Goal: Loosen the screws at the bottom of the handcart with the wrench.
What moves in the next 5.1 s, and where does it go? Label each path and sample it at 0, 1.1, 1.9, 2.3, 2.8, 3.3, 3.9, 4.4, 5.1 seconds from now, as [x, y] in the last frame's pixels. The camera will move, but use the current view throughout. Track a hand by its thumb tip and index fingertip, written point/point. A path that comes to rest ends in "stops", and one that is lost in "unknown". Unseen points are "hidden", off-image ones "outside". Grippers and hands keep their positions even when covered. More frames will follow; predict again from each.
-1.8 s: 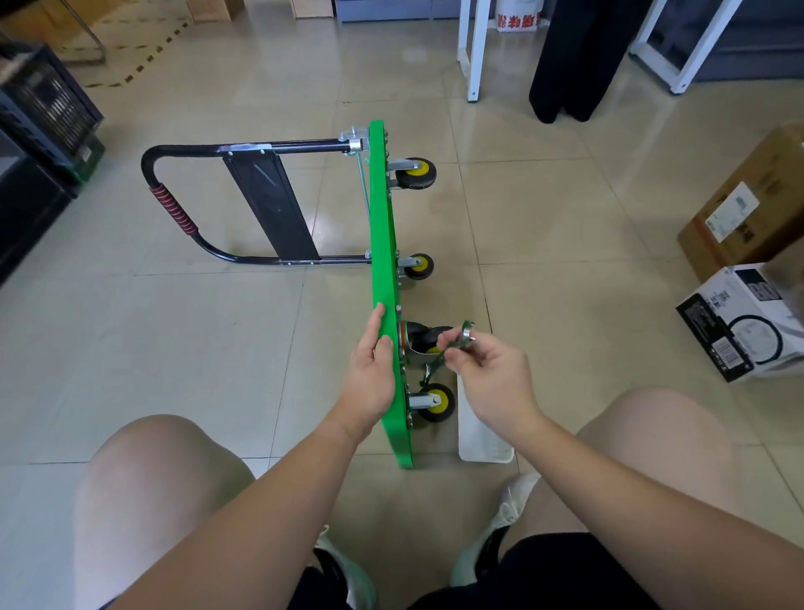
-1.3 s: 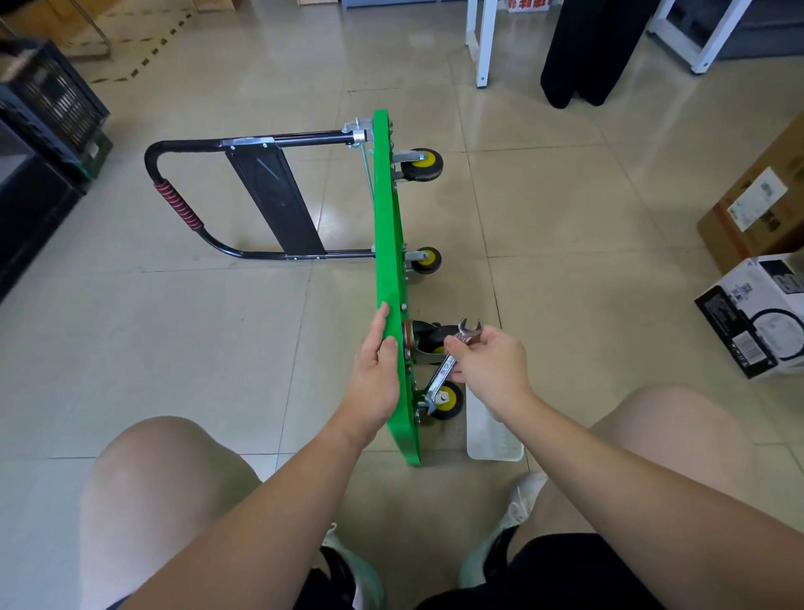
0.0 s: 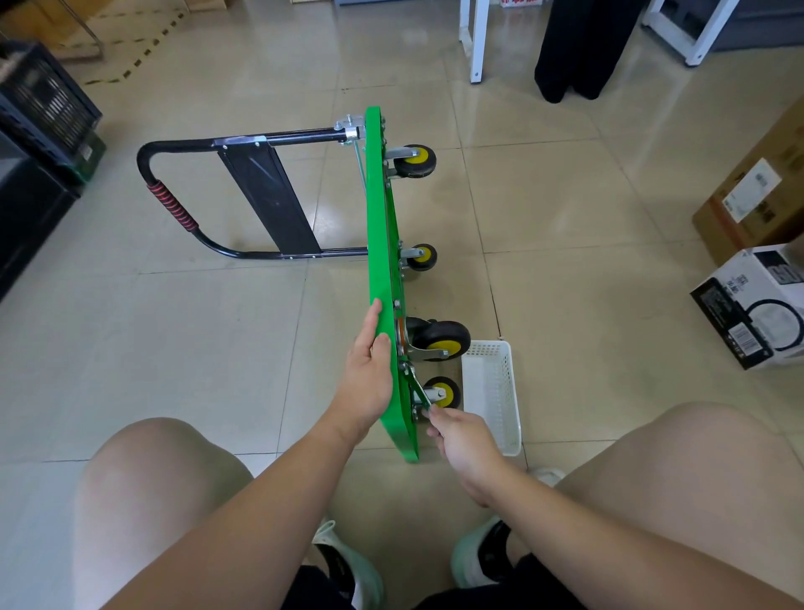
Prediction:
silver metal wrench: [423, 399] [415, 417] [409, 395] [409, 393] [410, 395] [411, 398] [417, 401] [416, 397] [425, 395]
right hand: [431, 406]/[421, 408] [403, 409]/[406, 417] [409, 403]/[390, 406] [408, 399]/[389, 403] [410, 401]/[393, 408] [409, 404]/[397, 405] [416, 412]/[413, 392] [414, 409]/[410, 389] [431, 409]/[427, 411]

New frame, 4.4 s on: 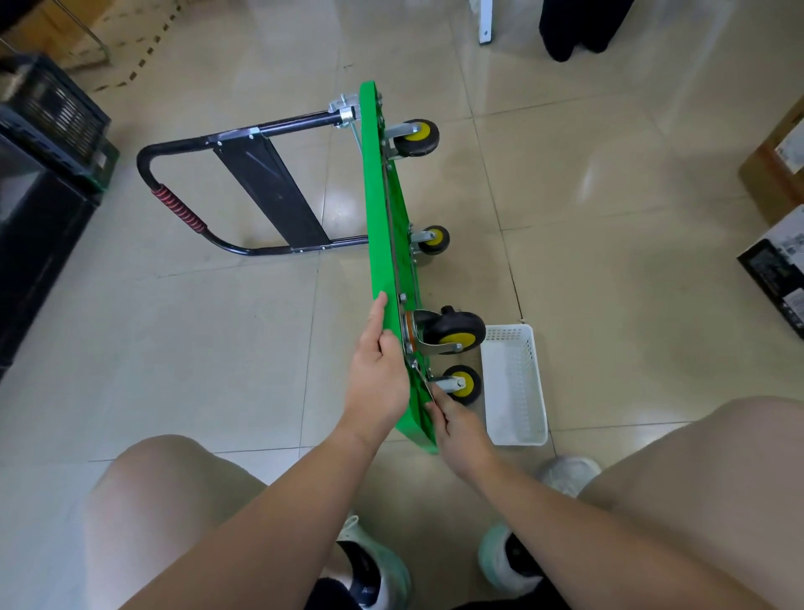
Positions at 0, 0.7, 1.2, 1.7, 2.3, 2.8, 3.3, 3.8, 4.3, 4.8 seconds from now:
silver metal wrench: [430, 392] [439, 391] [431, 403] [435, 424] [433, 420] [438, 422] [434, 402] [442, 415] [433, 420] [439, 417]
right hand: [428, 406]/[424, 384] [446, 406]/[441, 408] [434, 414]/[424, 433] [426, 412]/[417, 415] [420, 411]/[414, 412] [428, 424]/[425, 406] [435, 413]/[429, 394] [441, 423]/[431, 409] [425, 416]/[419, 411] [431, 421]/[427, 405]

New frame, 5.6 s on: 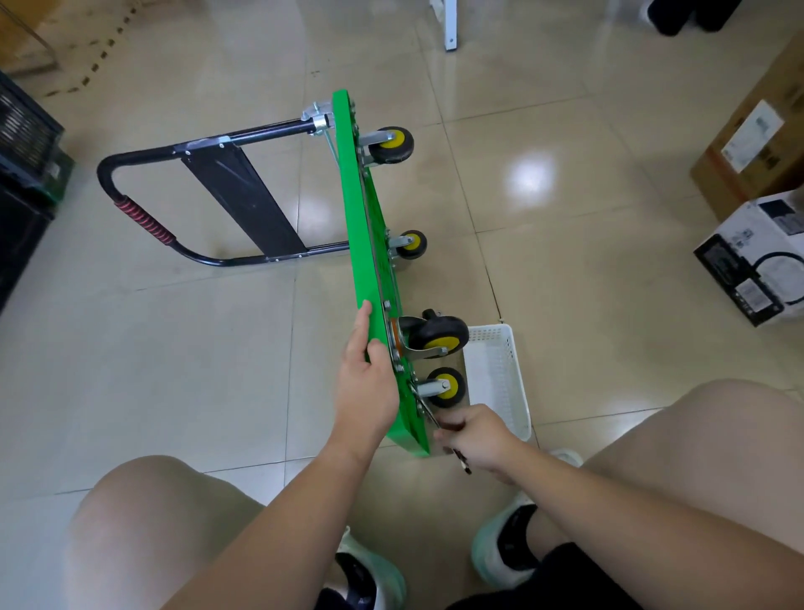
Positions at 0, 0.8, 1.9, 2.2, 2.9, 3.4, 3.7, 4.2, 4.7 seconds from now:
silver metal wrench: [438, 426] [433, 432] [425, 400] [438, 433] [425, 424] [420, 385] [435, 417] [431, 430] [426, 423]
right hand: [435, 436]/[427, 424] [423, 425]/[416, 419] [423, 412]/[417, 398] [430, 438]/[424, 427] [415, 415]/[411, 416] [425, 400]/[412, 390] [427, 428]/[422, 416] [419, 424]/[414, 425] [416, 419]/[414, 413]

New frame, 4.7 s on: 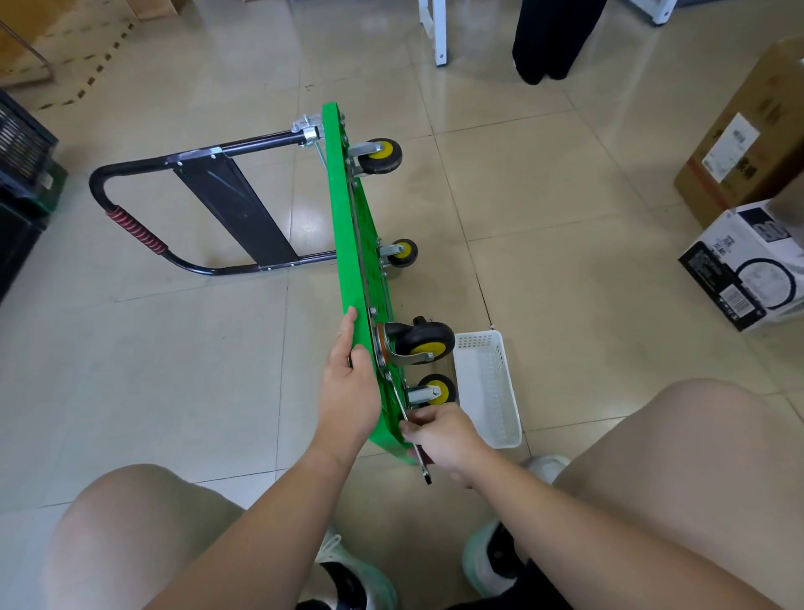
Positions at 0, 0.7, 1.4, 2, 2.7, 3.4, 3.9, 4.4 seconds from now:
silver metal wrench: [410, 430] [421, 436] [408, 424] [418, 439] [409, 431] [404, 394] [415, 437] [405, 432]
right hand: [400, 426]/[399, 421] [415, 439]/[410, 435] [401, 424]/[396, 413] [413, 442]/[406, 431] [400, 418]/[391, 425] [414, 410]/[407, 398] [406, 434]/[401, 438] [397, 418]/[390, 425]

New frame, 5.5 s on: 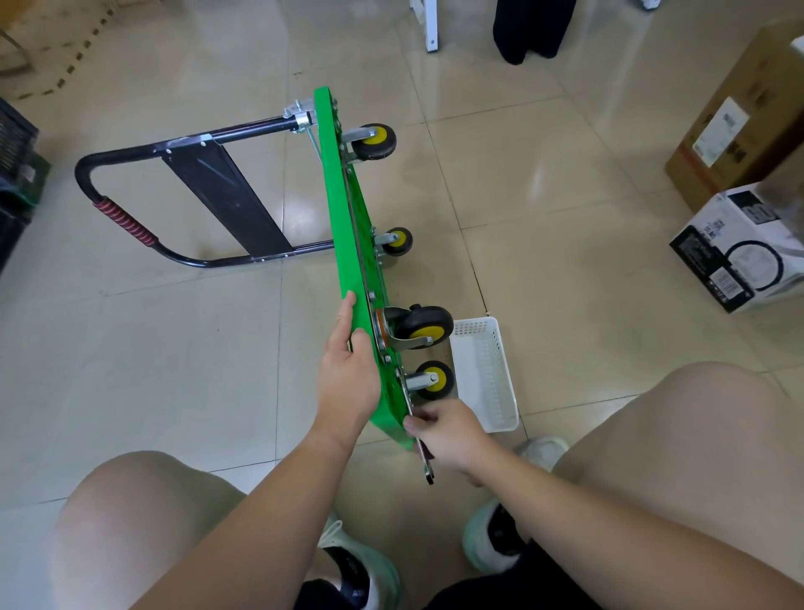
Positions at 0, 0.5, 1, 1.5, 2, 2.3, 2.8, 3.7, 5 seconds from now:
silver metal wrench: [415, 426] [410, 413] [402, 380] [418, 422] [410, 417] [409, 413] [401, 373] [409, 412] [404, 377]
right hand: [406, 421]/[405, 434] [402, 397]/[394, 405] [404, 394]/[396, 384] [407, 420]/[403, 420] [404, 406]/[397, 416] [402, 401]/[394, 398] [411, 394]/[399, 382] [401, 398]/[397, 416] [410, 397]/[390, 385]

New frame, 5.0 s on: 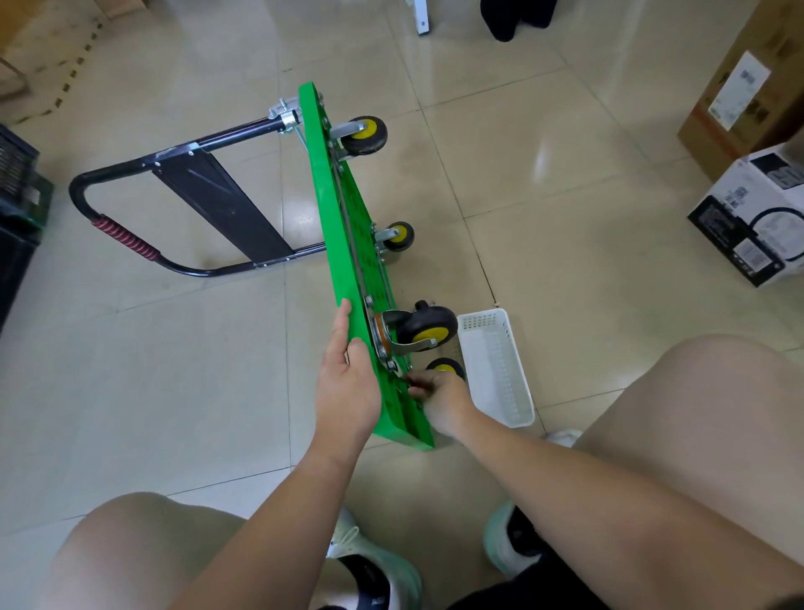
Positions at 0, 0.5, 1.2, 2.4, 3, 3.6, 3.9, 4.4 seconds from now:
silver metal wrench: [410, 381] [426, 433] [410, 411] [417, 396] [419, 423] [397, 404] [408, 418] [406, 388]
right hand: [417, 400]/[396, 390] [417, 426]/[409, 428] [401, 393]/[402, 415] [420, 411]/[411, 403] [407, 402]/[400, 413] [379, 377]/[385, 403] [396, 405]/[384, 401] [410, 405]/[401, 384]

